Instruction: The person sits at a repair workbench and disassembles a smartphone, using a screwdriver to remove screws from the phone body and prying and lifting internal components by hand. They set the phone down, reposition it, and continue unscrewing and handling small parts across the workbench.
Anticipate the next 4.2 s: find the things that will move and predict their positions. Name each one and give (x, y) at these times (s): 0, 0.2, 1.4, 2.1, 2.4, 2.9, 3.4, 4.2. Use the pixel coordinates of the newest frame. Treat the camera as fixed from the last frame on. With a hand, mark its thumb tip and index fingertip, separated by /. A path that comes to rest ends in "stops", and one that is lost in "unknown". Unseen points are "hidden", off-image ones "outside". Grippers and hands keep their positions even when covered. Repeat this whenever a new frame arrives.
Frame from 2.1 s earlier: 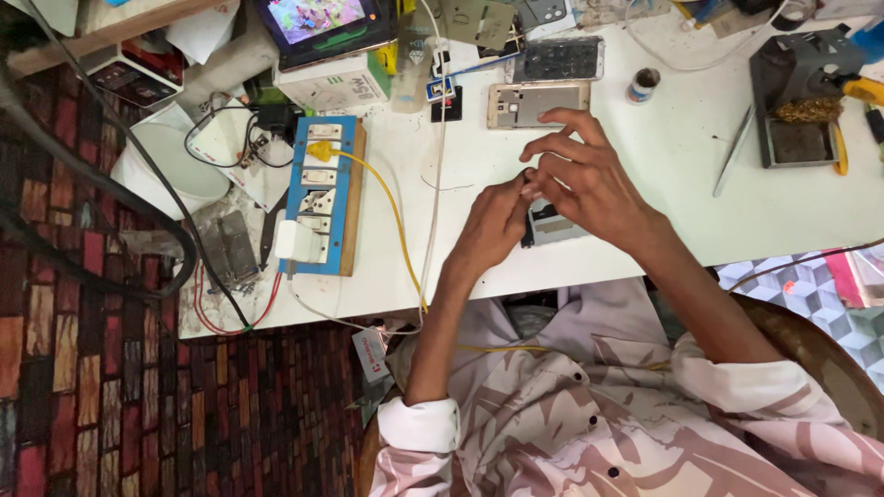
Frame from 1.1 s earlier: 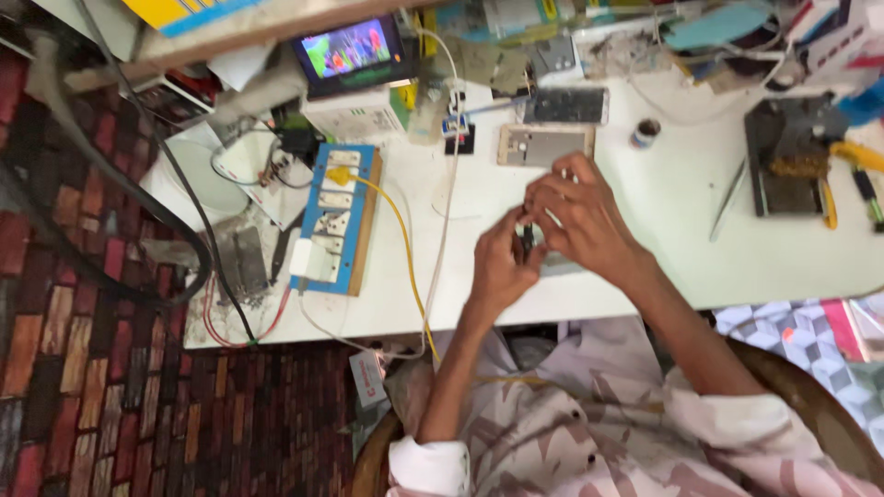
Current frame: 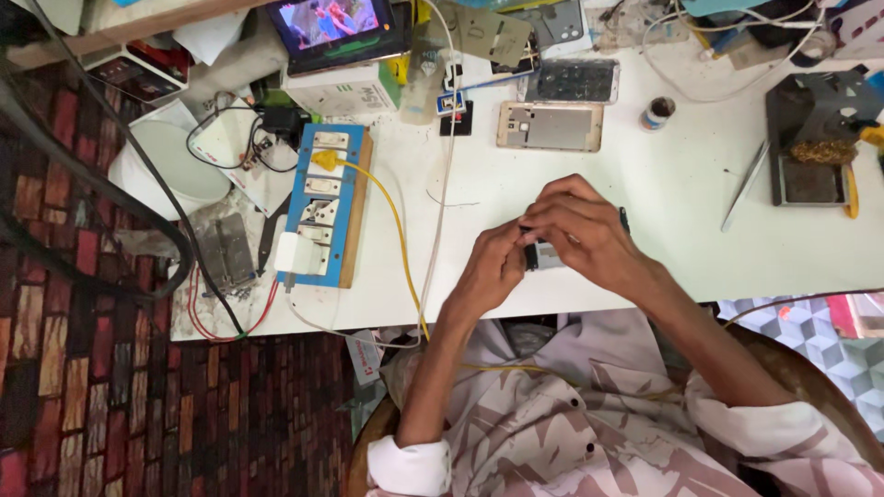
black and green precision screwdriver: (525, 231) (534, 221) (530, 217) (523, 218) (520, 219) (514, 220) (517, 214) (521, 205)
left hand: (514, 243)/(537, 224) (524, 244)/(533, 225) (521, 238)/(531, 227) (516, 233)/(530, 221) (519, 233)/(519, 219) (509, 236)/(524, 231) (507, 232)/(505, 236) (516, 228)/(522, 225)
right hand: (549, 228)/(529, 222) (555, 228)/(543, 222) (543, 220)/(540, 214) (550, 230)/(525, 229) (541, 230)/(522, 224) (538, 234)/(517, 229) (513, 229)/(504, 222) (532, 215)/(525, 213)

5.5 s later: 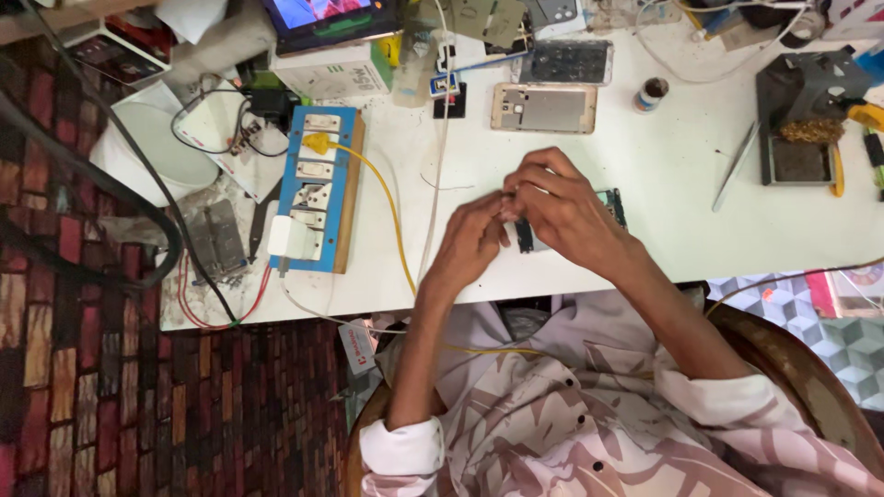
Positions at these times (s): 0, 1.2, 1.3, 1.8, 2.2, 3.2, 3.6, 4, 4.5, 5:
black and green precision screwdriver: hidden (623, 171) (626, 174) (625, 201) (634, 204) (642, 207) (644, 194) (605, 194) (600, 173) (578, 172)
left hand: (494, 221)/(515, 205) (532, 265)/(521, 228) (531, 266)/(520, 230) (544, 262)/(521, 207) (544, 262)/(521, 207) (525, 246)/(520, 214) (531, 256)/(519, 226) (530, 249)/(514, 224) (530, 252)/(521, 221) (531, 253)/(529, 228)
right hand: (530, 209)/(516, 203) (670, 152)/(691, 151) (670, 161)/(693, 152) (648, 194)/(641, 191) (660, 198)/(649, 193) (664, 196)/(657, 194) (663, 188)/(655, 192) (615, 189)/(621, 182) (597, 167)/(635, 142) (572, 171)/(630, 139)

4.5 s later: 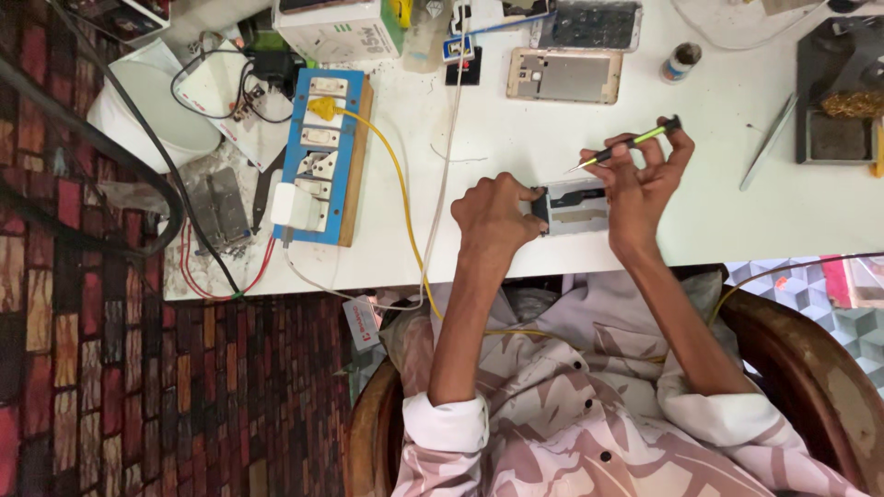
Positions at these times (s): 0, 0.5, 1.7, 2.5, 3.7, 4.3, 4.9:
black and green precision screwdriver: (622, 146) (598, 146) (598, 149) stops
left hand: (542, 229)/(534, 197) (544, 231)/(543, 204) (545, 233)/(542, 203) (545, 233)/(542, 201) (527, 217)/(533, 207) (531, 222)/(534, 207) (541, 230)/(541, 198)
right hand: (619, 140)/(661, 113) (592, 144)/(655, 110) (595, 144)/(640, 114) (598, 145)/(638, 116) (597, 141)/(634, 107) (594, 142)/(632, 106) (594, 144)/(646, 116)

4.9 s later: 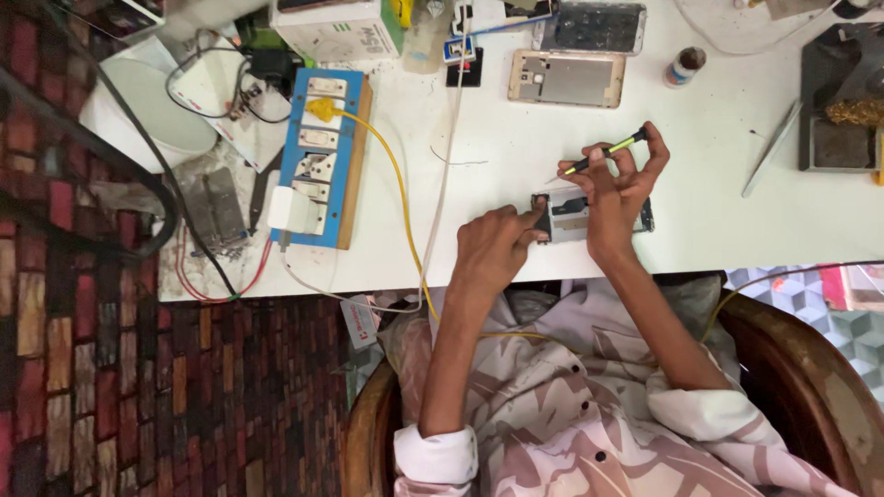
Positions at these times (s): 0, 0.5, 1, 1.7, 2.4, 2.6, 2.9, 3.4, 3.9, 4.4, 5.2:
left hand: (542, 234)/(542, 202) (546, 235)/(544, 212) (542, 227)/(535, 206) (539, 231)/(537, 206) (541, 229)/(533, 213) (539, 229)/(533, 213) (538, 225)/(529, 215) (539, 226)/(531, 217) (528, 217)/(533, 211) (532, 224)/(535, 209) (535, 226)/(536, 210)
right hand: (596, 149)/(648, 120) (590, 151)/(649, 122) (592, 148)/(644, 120) (583, 153)/(643, 121) (591, 165)/(646, 135) (590, 164)/(644, 137) (593, 162)/(650, 131) (592, 161)/(649, 131) (593, 156)/(651, 125) (594, 147)/(662, 116) (579, 151)/(636, 120)

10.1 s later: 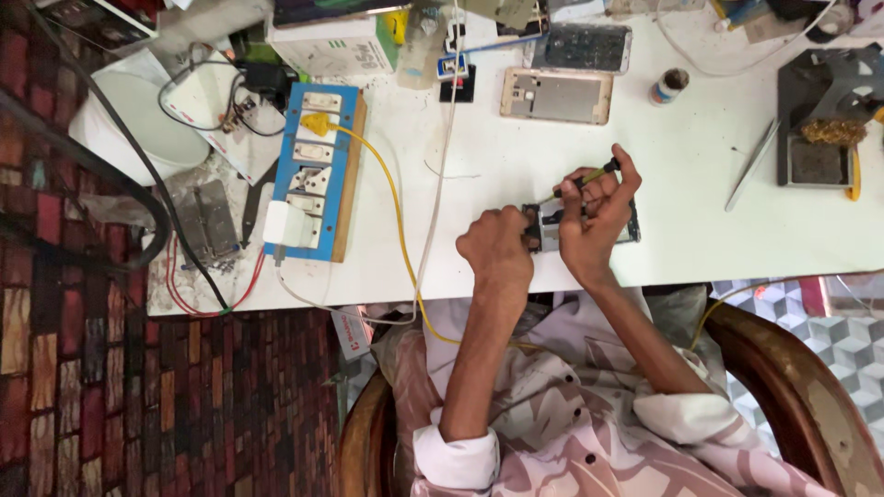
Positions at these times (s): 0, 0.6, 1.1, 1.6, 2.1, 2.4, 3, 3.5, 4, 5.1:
black and green precision screwdriver: (579, 184) (576, 181) (574, 178) (582, 179) (580, 177) (577, 178) (538, 179) (539, 166) (525, 164) (521, 161)
left hand: (522, 230)/(524, 224) (523, 230)/(524, 225) (524, 233)/(524, 225) (522, 229)/(523, 221) (521, 229)/(522, 224) (521, 233)/(522, 225) (541, 222)/(525, 153) (544, 177)/(543, 161) (521, 178)/(525, 160) (524, 173)/(529, 152)
right hand: (570, 182)/(618, 139) (566, 176)/(616, 136) (561, 168)/(612, 128) (574, 164)/(626, 128) (573, 166)/(625, 130) (572, 172)/(619, 133) (543, 197)/(535, 147) (566, 178)/(535, 143) (529, 171)/(519, 141) (525, 163)/(515, 136)

